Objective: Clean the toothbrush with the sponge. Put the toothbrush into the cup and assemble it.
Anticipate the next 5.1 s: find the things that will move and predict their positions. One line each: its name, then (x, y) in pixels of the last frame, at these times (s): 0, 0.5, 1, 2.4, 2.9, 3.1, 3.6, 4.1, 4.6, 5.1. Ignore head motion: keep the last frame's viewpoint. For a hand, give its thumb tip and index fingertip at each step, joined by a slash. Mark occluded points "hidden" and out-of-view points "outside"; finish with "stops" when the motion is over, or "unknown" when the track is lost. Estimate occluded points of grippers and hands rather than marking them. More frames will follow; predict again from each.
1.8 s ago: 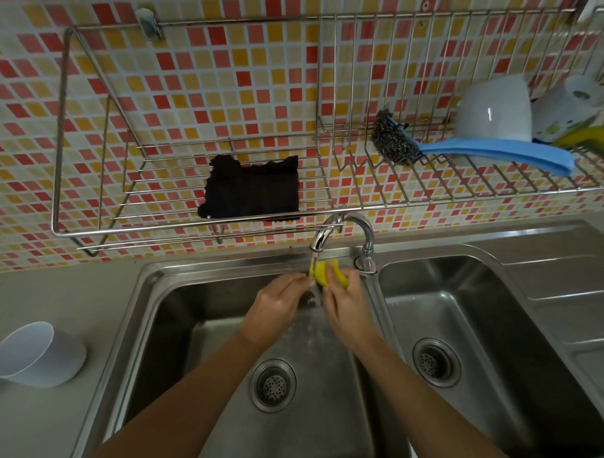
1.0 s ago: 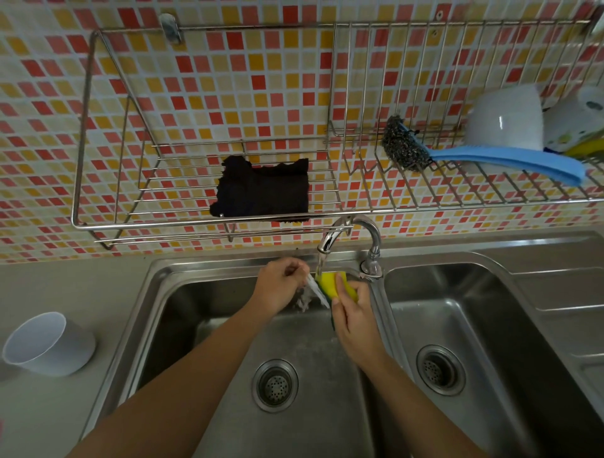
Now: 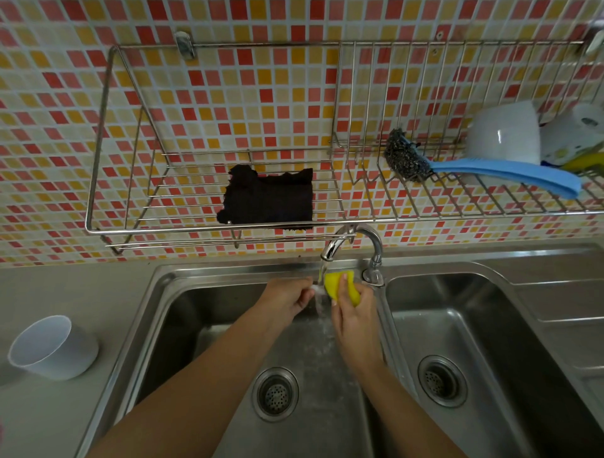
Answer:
yellow sponge with green scouring side: (340, 286) (335, 297) (354, 297) hidden (160, 242) (146, 170) (167, 210) (161, 201) stops
small white toothbrush stick: (316, 289) (317, 291) (318, 293) hidden (179, 354) (148, 348) (90, 330) (6, 333) (47, 343) (63, 345)
left hand: (313, 283)/(316, 285) (320, 289)/(323, 288) (303, 286)/(307, 286) (227, 339)/(225, 339) (155, 331)/(154, 346) (116, 327)/(123, 335) (35, 310)/(49, 319) outside (17, 320)/(33, 321) (46, 328)/(64, 320)
right hand: (324, 293)/(332, 291) (320, 306)/(346, 271) (355, 309)/(362, 275) (289, 319)/(293, 335) (155, 213)/(163, 162) (133, 157)/(155, 119) (142, 161)/(171, 141) (34, 336)/(37, 313) (15, 391)/(61, 328) (25, 380)/(77, 327)

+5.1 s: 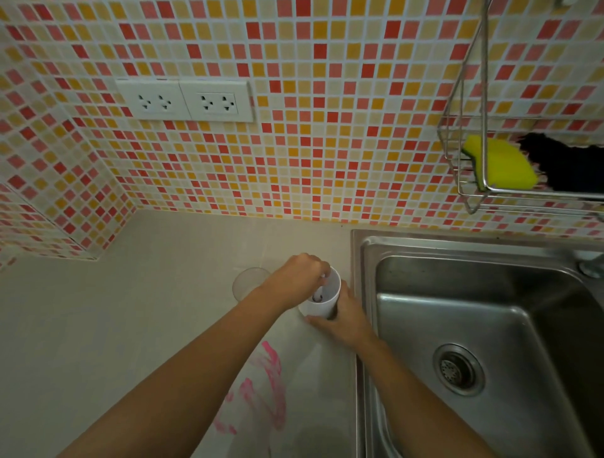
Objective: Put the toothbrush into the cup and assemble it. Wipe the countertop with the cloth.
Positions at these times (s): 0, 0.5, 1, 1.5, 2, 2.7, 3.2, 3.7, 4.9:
white plastic cup: (322, 295) (321, 291) (336, 271) (332, 282) (317, 289) (313, 294) (311, 302) (314, 298) (314, 298)
clear plastic cup: (250, 285) (250, 285) (275, 295) (307, 308) (302, 313) (295, 316) hidden hidden hidden
black cloth: (566, 167) (566, 167) (566, 167) (566, 167) (566, 167) (566, 167) (566, 167) (566, 167) (552, 175)
left hand: (321, 274)/(325, 268) (247, 272)/(245, 244) (287, 318)/(268, 284) (321, 334)/(305, 289) (320, 336)/(302, 294) (319, 337)/(304, 294) (305, 340)/(301, 298) (390, 229)/(414, 164) (602, 191)/(599, 179)
right hand: (304, 316)/(325, 276) (307, 320)/(327, 281) (321, 304)/(347, 261) (351, 300)/(316, 260) (335, 300)/(296, 266) (308, 322)/(314, 264) (309, 331)/(315, 273) (528, 243)/(526, 190) outside

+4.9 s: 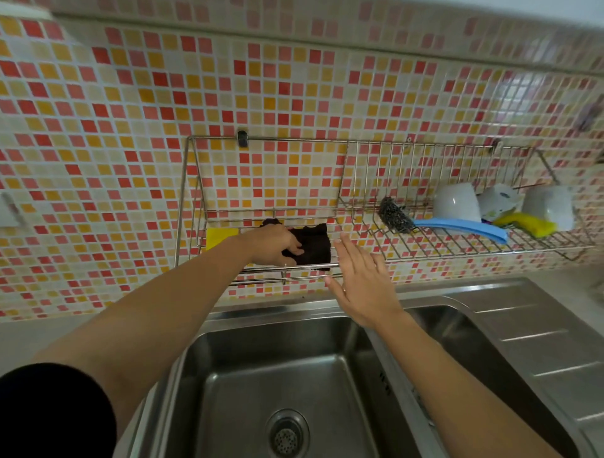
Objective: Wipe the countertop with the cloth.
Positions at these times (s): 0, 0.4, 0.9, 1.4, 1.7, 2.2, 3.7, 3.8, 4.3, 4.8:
black cloth: (304, 246) (300, 215) (172, 293) outside outside outside outside outside outside outside
left hand: (297, 259)/(304, 250) (277, 195)/(282, 200) (178, 277)/(168, 270) outside outside outside outside outside outside outside
right hand: (329, 274)/(340, 242) (327, 248)/(347, 217) (196, 265)/(188, 270) outside outside outside/(125, 450) outside/(124, 450) outside/(126, 449) outside/(123, 448) outside/(126, 456)

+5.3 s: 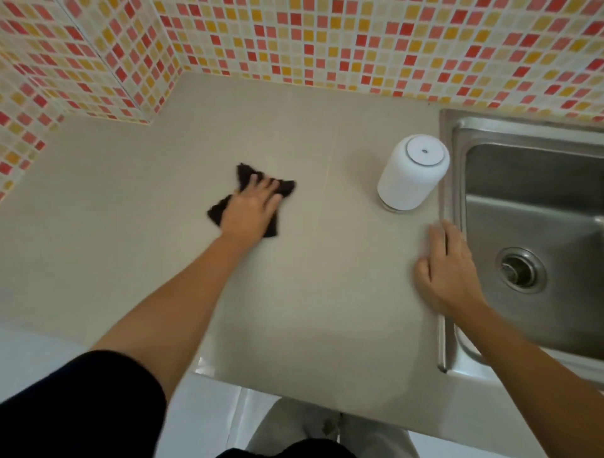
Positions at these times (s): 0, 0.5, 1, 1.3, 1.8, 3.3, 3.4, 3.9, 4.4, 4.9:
white plastic cup: (412, 173) (414, 170) (480, 87) (484, 92) (479, 90) (393, 141) stops
black cloth: (251, 201) (256, 210) (318, 195) (395, 243) (357, 170) (322, 213) (342, 260) (347, 323) (327, 256) (505, 209)
left hand: (281, 195)/(274, 185) (290, 206)/(289, 192) (344, 204)/(345, 191) (409, 267)/(407, 256) (389, 164)/(381, 151) (349, 224)/(342, 215) (367, 261)/(361, 250) (361, 315)/(355, 300) (355, 251)/(348, 241) (589, 211)/(550, 175)
right hand: (422, 256)/(436, 229) (380, 201)/(427, 161) (432, 137)/(490, 79) (440, 142)/(500, 81) (437, 141)/(495, 78) (436, 227)/(449, 202) (437, 227)/(449, 201) (441, 229)/(453, 200) (435, 227)/(450, 206) (583, 175)/(559, 195)

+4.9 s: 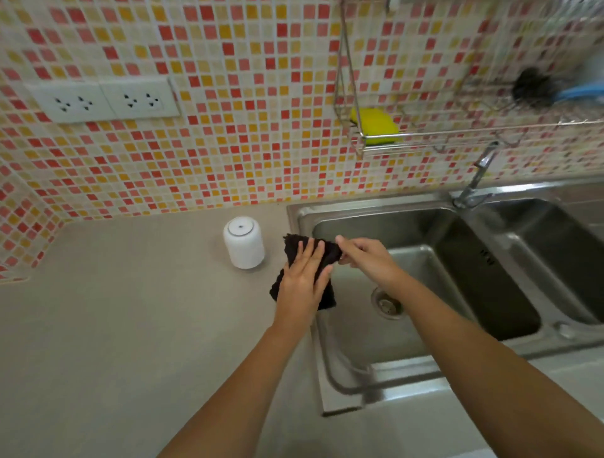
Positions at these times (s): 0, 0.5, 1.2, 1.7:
black cloth: (307, 271) (494, 156) (453, 104) (426, 119)
left hand: (338, 261)/(325, 243) (458, 154)/(450, 112) (434, 79)/(421, 54) (408, 91)/(399, 75)
right hand: (337, 239)/(333, 253) (513, 102)/(516, 97) (493, 54)/(484, 57) (452, 82)/(451, 80)

